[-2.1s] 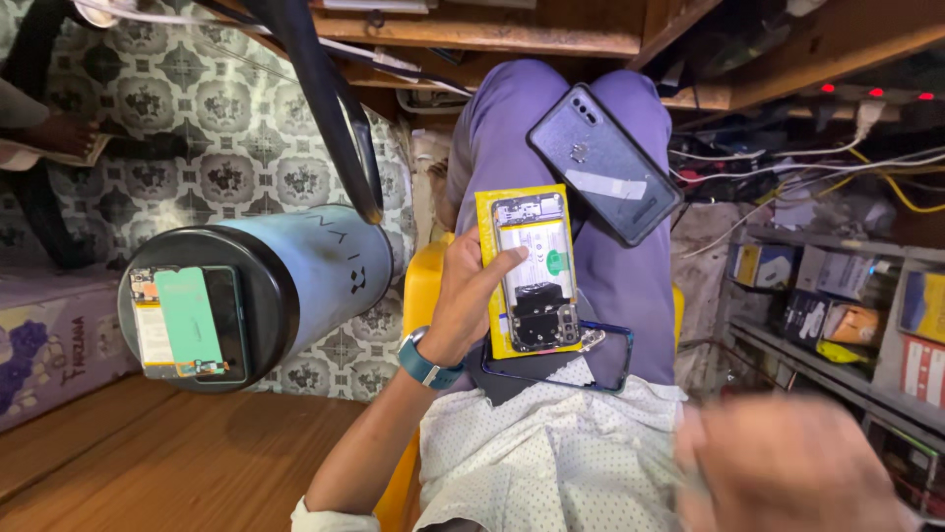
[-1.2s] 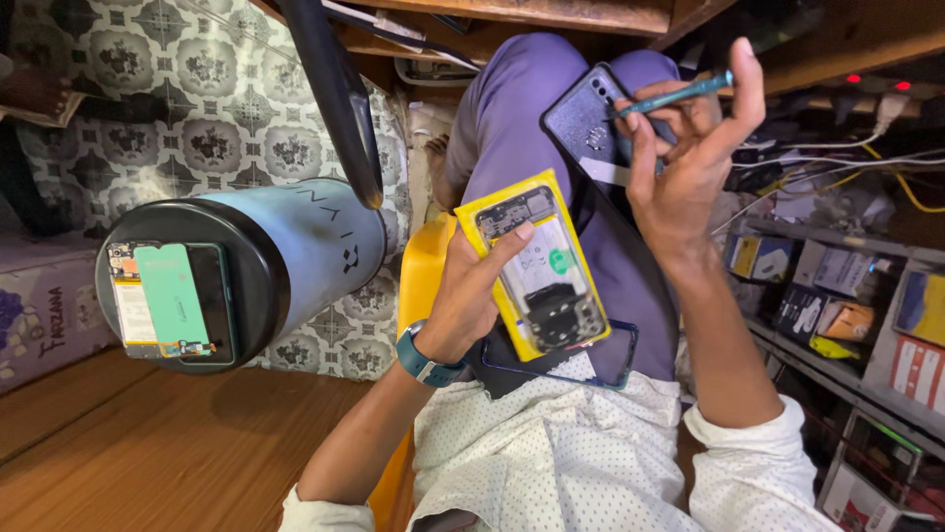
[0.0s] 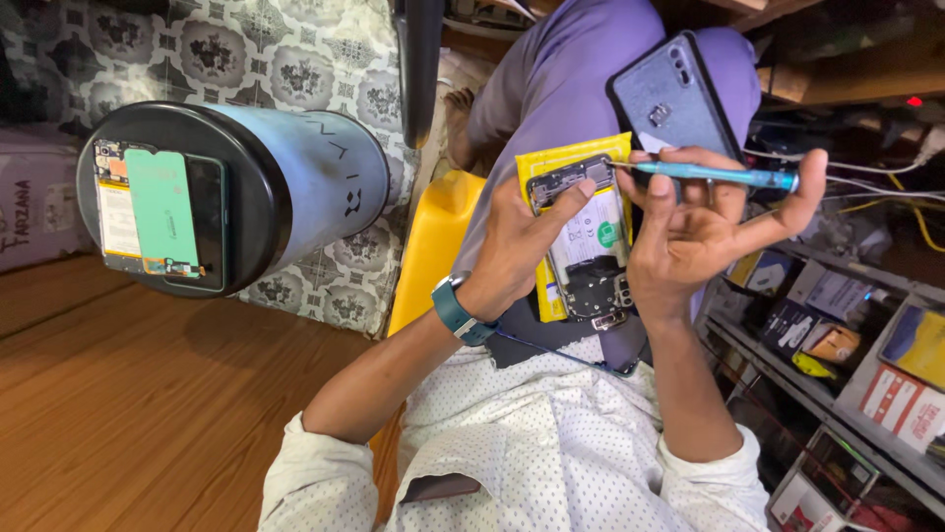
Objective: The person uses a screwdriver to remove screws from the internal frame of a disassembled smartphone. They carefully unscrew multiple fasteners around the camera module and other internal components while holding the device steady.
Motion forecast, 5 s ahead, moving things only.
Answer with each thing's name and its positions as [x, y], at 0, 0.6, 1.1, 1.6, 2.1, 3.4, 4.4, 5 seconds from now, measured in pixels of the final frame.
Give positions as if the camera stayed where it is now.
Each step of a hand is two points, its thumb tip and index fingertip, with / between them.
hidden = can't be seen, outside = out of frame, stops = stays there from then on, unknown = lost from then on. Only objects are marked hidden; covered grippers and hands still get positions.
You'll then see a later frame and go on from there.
opened smartphone with yellow packet: [582, 236] [573, 245] [568, 244] [570, 242] [575, 241] [568, 278] [564, 286] [557, 291]
teal precision screwdriver: [704, 173] [692, 183] [681, 199] [680, 189] [677, 181] [617, 183] [620, 183] [597, 205]
left hand: [589, 188]/[590, 172] [580, 195]/[583, 179] [583, 179]/[588, 169] [580, 174]/[586, 168] [589, 183]/[593, 174] [573, 222]/[575, 204] [571, 231]/[570, 214] [566, 235]/[567, 214]
right hand: [662, 172]/[808, 177] [651, 181]/[792, 190] [645, 194]/[783, 216] [641, 183]/[781, 200] [641, 176]/[758, 181] [590, 183]/[650, 146] [586, 190]/[657, 153] [588, 197]/[634, 175]

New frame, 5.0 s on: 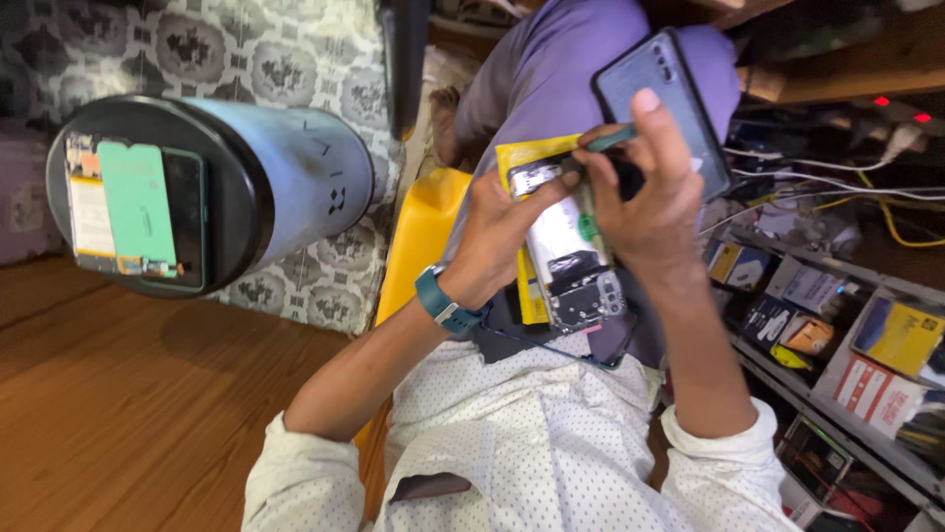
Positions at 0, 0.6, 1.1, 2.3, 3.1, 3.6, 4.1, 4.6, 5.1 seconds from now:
opened smartphone with yellow packet: [564, 241] [583, 221] [587, 222] [565, 214] [568, 198] [572, 197] [572, 194] [569, 204] [586, 216]
teal precision screwdriver: [608, 140] [821, 175] [813, 165] [687, 167] [677, 148] [668, 143] [664, 131] [644, 125] [659, 115]
left hand: [573, 183]/[573, 165] [589, 167]/[592, 157] [595, 169]/[598, 160] [576, 163]/[583, 156] [578, 147]/[584, 141] [581, 143]/[586, 137] [583, 142]/[588, 139] [576, 150]/[581, 144] [592, 148]/[594, 130]
right hand: [597, 140]/[649, 97] [784, 169]/[930, 193] [772, 162]/[905, 175] [649, 167]/[780, 169] [641, 149]/[767, 145] [641, 143]/[753, 135] [636, 134]/[744, 108] [616, 134]/[706, 101] [624, 136]/[713, 72]

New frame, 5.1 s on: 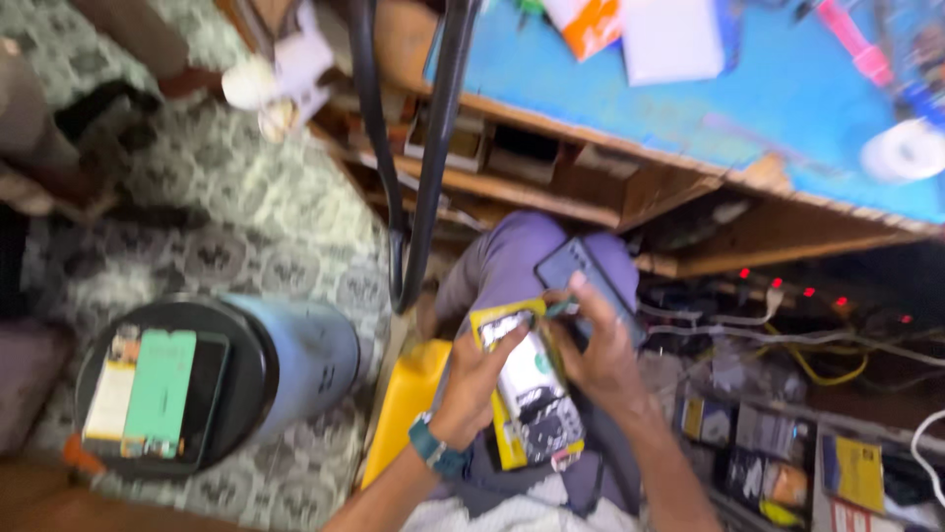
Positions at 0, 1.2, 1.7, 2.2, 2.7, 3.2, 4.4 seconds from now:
opened smartphone with yellow packet: [529, 384] [512, 379] [511, 379] [508, 378] [511, 385] [517, 378] [509, 391]
teal precision screwdriver: [561, 309] [547, 312] [535, 310] [537, 312] [529, 320] [680, 337] [595, 340]
left hand: [523, 332]/[525, 319] [509, 334]/[513, 327] [506, 331]/[511, 326] [505, 334]/[509, 329] [507, 336]/[510, 326] [504, 331]/[510, 320] [500, 356]/[508, 351]
right hand: [544, 323]/[584, 284] [524, 319]/[558, 280] [520, 319]/[544, 287] [517, 319]/[548, 284] [524, 327]/[547, 298] [650, 327]/[737, 335] [573, 340]/[654, 340]

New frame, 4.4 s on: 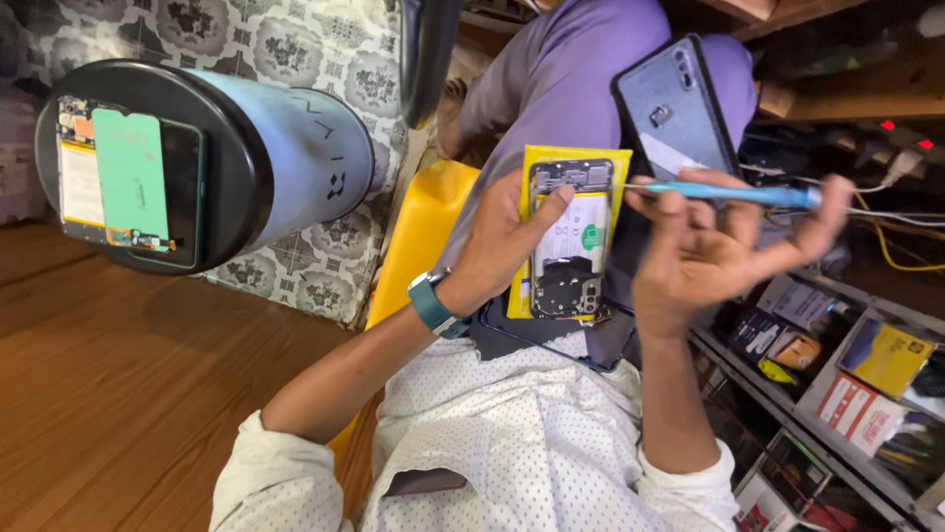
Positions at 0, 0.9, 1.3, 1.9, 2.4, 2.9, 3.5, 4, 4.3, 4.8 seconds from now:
teal precision screwdriver: [722, 192] [669, 166] [662, 166] [662, 175] [669, 170] [669, 159] [675, 161] [672, 162] [666, 161] [662, 161]
left hand: [569, 192]/[579, 185] [542, 171]/[566, 181] [550, 169]/[568, 183] [561, 165]/[563, 181] [543, 161]/[565, 181] [550, 160]/[567, 181] [571, 160]/[572, 177] [561, 156]/[570, 169] [554, 153]/[568, 166] [552, 154]/[569, 165]
right hand: [682, 186]/[831, 208] [628, 161]/[773, 166] [624, 163]/[764, 168] [626, 171]/[763, 187] [631, 168]/[774, 173] [628, 157]/[773, 158] [636, 160]/[782, 170] [632, 160]/[776, 173] [626, 162]/[765, 176] [623, 161]/[759, 178]

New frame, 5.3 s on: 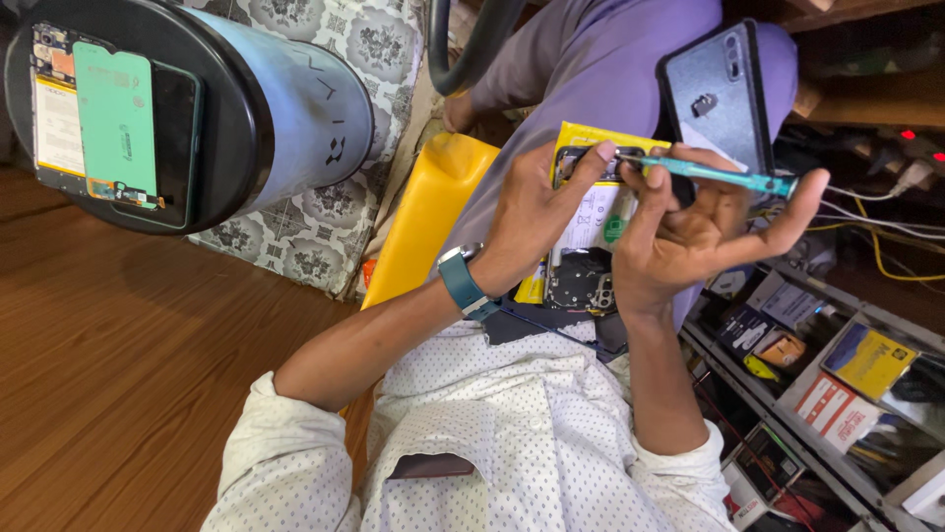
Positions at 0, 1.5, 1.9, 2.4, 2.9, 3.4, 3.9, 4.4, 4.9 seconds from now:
opened smartphone with yellow packet: [591, 225] [599, 239] [599, 241] [606, 252] [606, 252] [614, 246] [612, 241] stops
teal precision screwdriver: [707, 173] [671, 142] [690, 147] [673, 164] [710, 146] [744, 129] [759, 127] [740, 146] [765, 170]
left hand: [608, 150]/[604, 162] [610, 183]/[617, 174] [612, 189]/[626, 177] [619, 191]/[633, 172] [622, 189]/[625, 175] [632, 191]/[640, 183] stops
right hand: [667, 165]/[811, 195] [640, 150]/[732, 117] [645, 160]/[740, 129] [639, 174]/[719, 132] [644, 174]/[722, 150] [720, 138]/[750, 98] [728, 132]/[747, 107] [740, 141]/[748, 109] [740, 167]/[763, 137]

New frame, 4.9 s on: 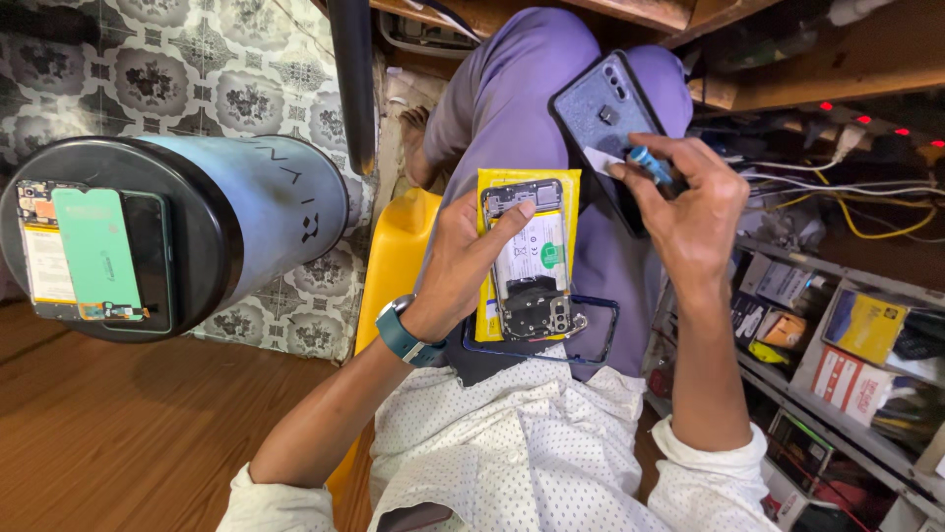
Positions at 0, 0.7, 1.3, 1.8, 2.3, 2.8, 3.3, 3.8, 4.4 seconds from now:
opened smartphone with yellow packet: [527, 259] [530, 261] [530, 261] [526, 260] [528, 261] [535, 265] [545, 260] [545, 264] [520, 220]
teal precision screwdriver: [653, 167] [693, 152] [620, 133] [638, 116] [646, 112] [709, 142] [763, 151] [734, 152] [739, 155]
left hand: [529, 208]/[537, 203] [532, 211]/[541, 205] [532, 213]/[542, 205] [527, 211]/[535, 205] [529, 213]/[537, 206] [533, 213]/[542, 205] [535, 210]/[550, 200] [527, 213]/[546, 200] [494, 191]/[511, 173]
right hand: [631, 169]/[641, 139] [677, 149]/[677, 121] [615, 138]/[622, 107] [626, 115]/[630, 101] [631, 113]/[639, 107] [679, 143]/[683, 119] [738, 156]/[875, 146] [694, 164]/[824, 153] [699, 164]/[845, 156]

